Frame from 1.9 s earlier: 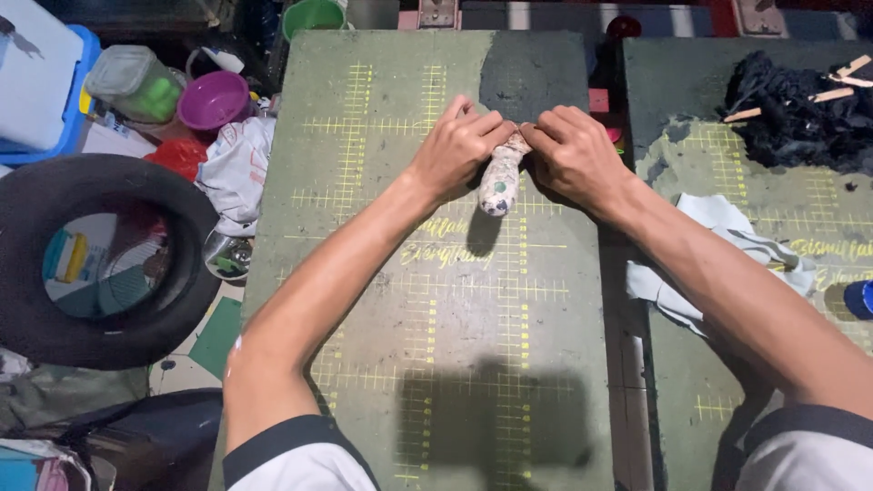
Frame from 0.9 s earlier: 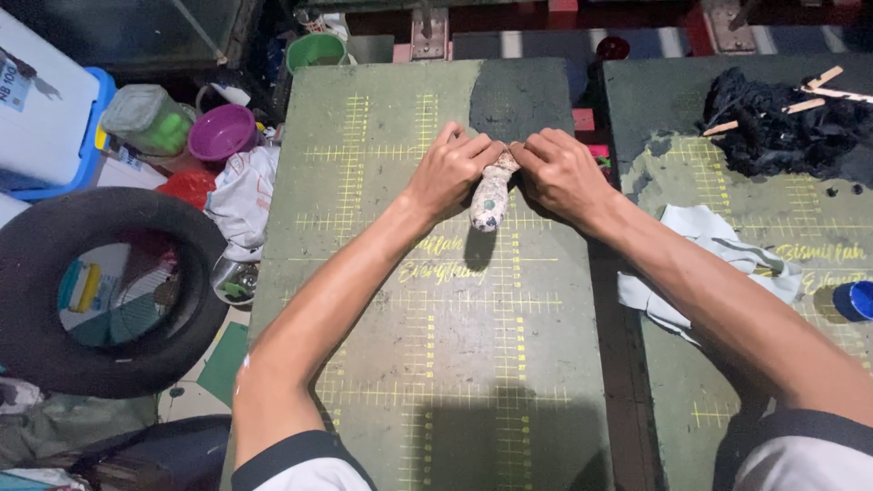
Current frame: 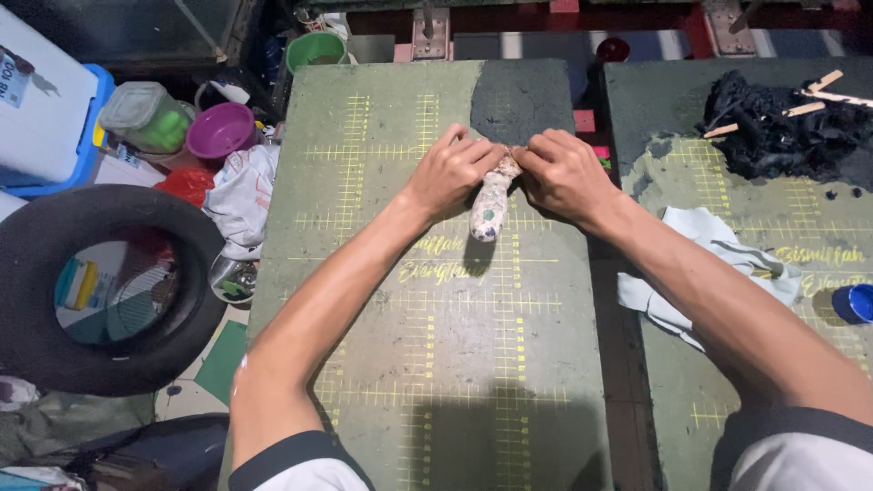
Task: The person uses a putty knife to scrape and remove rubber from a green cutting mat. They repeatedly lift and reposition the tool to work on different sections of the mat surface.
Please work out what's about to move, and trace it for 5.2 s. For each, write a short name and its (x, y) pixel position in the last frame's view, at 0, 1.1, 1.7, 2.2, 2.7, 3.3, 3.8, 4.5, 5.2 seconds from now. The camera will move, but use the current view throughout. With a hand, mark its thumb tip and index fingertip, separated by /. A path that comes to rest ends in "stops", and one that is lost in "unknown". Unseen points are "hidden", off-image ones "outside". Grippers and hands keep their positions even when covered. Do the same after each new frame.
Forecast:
putty knife with paint-stained white handle: (494, 195) (670, 86) (515, 189) (458, 200) (450, 187) (447, 183) (444, 181) (439, 174) (437, 174)
left hand: (493, 156)/(500, 156) (469, 115)/(466, 85) (455, 159)/(460, 129) (467, 160)/(472, 150) (472, 158)/(467, 156) (474, 159)/(463, 157) (451, 145)/(460, 148) (456, 146)/(456, 151) (462, 145)/(457, 151)
right hand: (522, 159)/(522, 162) (583, 108)/(578, 134) (517, 170)/(513, 146) (499, 169)/(494, 159) (497, 162)/(493, 153) (497, 170)/(491, 155) (512, 159)/(499, 151) (502, 161)/(494, 149) (502, 160)/(492, 153)

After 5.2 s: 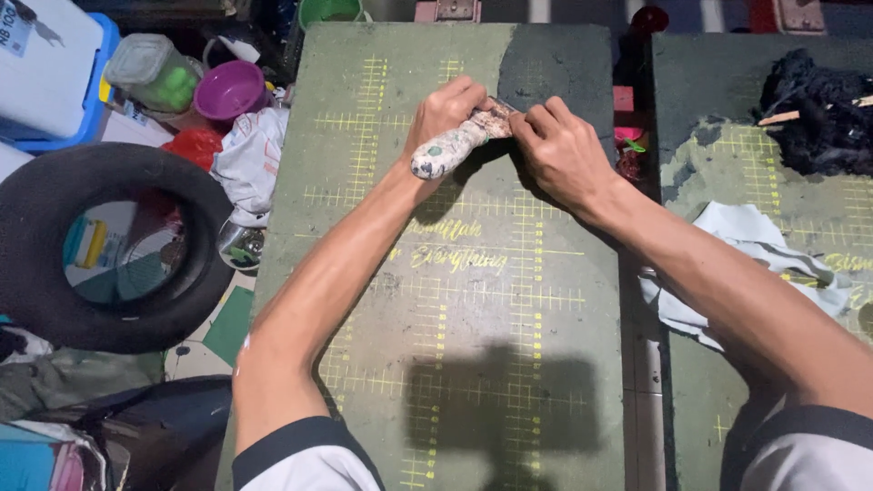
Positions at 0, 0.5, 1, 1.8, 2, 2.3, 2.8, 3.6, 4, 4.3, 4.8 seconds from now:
putty knife with paint-stained white handle: (458, 140) (462, 132) (467, 144) (476, 140) (472, 147) (469, 149) (482, 156) (536, 9) outside (583, 2) (585, 12)
left hand: (487, 110)/(481, 117) (491, 106)/(485, 112) (485, 108)/(486, 115) (495, 112)/(487, 117) (501, 117)/(490, 116) (487, 113)/(490, 113) (502, 113)/(492, 105) (526, 65)/(504, 90) (561, 12)/(534, 37) (566, 14)/(566, 28) (513, 28)/outside
right hand: (528, 128)/(519, 120) (531, 125)/(520, 111) (536, 134)/(526, 117) (528, 136)/(526, 121) (535, 136)/(529, 120) (544, 134)/(531, 113) (529, 125)/(520, 102) (548, 68)/(557, 59) (561, 21)/(591, 18) (571, 16)/outside (588, 1)/outside

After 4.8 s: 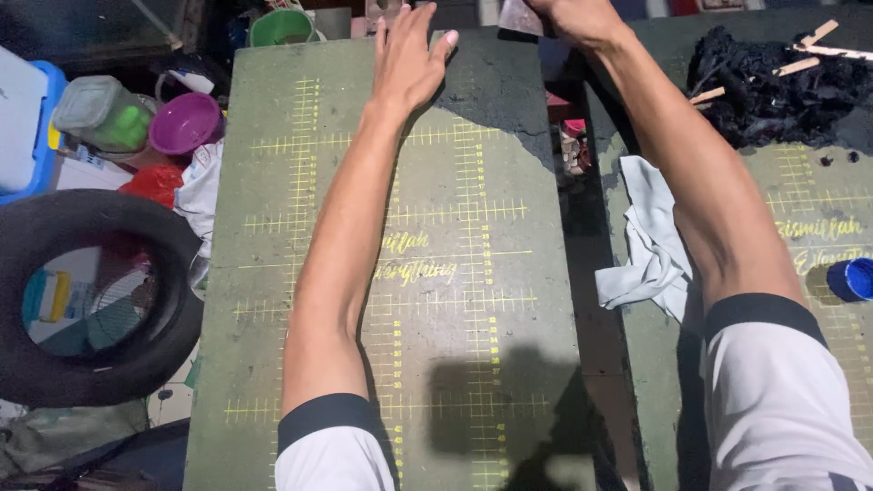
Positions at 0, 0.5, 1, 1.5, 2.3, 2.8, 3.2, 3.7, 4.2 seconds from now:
putty knife with paint-stained white handle: (521, 14) (482, 41) outside outside outside outside outside outside outside
left hand: (452, 36)/(432, 4) (479, 37)/(469, 38) (487, 39)/(479, 16) (488, 44)/(487, 23) (466, 29)/(467, 27) (471, 24)/(474, 12) (467, 27)/(465, 28) (476, 32)/(470, 23) (453, 12)/(444, 12)
right hand: (522, 3)/outside (484, 36)/(486, 10) (492, 21)/outside (496, 29)/(506, 1) (487, 28)/(506, 12) (490, 18)/(505, 11) (487, 22)/(496, 16) (492, 21)/(496, 14) (465, 6)/outside

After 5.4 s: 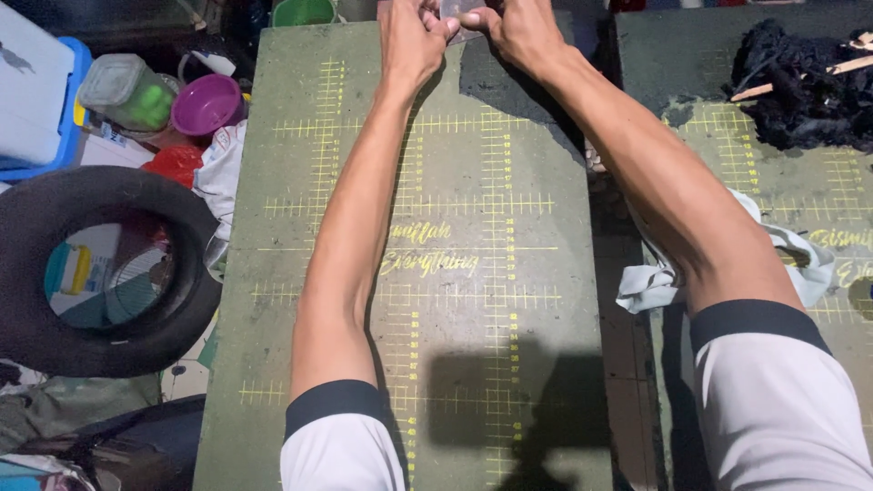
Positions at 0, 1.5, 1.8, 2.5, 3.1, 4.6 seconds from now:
putty knife with paint-stained white handle: (458, 10) (461, 8) (462, 8) outside outside outside
left hand: (451, 18)/(437, 21) (444, 15)/(439, 20) (445, 20)/(442, 28) (453, 19)/(449, 8) (459, 23)/(452, 10) (456, 28)/(451, 22)

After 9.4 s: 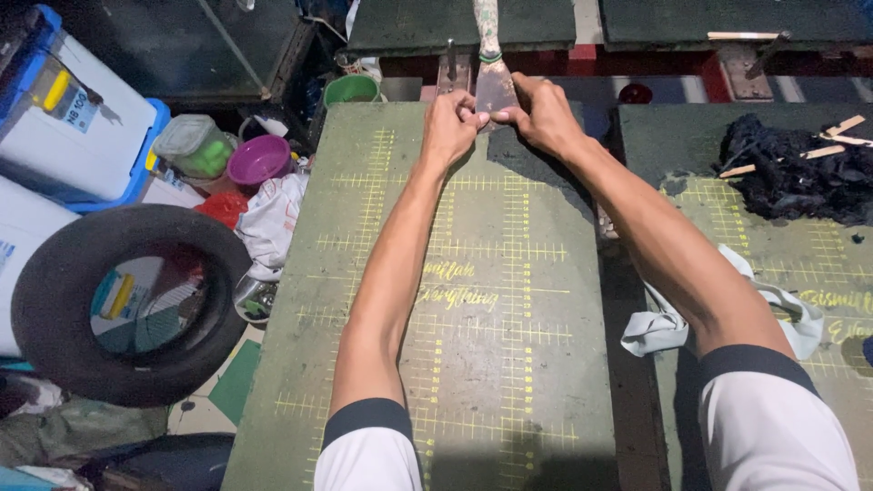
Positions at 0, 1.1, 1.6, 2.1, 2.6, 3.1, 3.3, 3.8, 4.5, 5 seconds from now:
putty knife with paint-stained white handle: (491, 57) (489, 58) (488, 56) (488, 61) (488, 59) (485, 58) (478, 64) (476, 59) (472, 67) (470, 67)
left hand: (484, 115)/(478, 113) (479, 111)/(478, 109) (480, 116)/(476, 115) (483, 118)/(474, 118) (485, 115)/(474, 114) (480, 115)/(472, 115) (478, 118)/(465, 119) (476, 121)/(462, 120) stops
right hand: (494, 113)/(504, 79) (492, 111)/(490, 79) (494, 112)/(495, 78) (493, 113)/(494, 83) (492, 109)/(494, 77) (491, 110)/(489, 75) (494, 112)/(490, 80) (492, 112)/(489, 68) stops

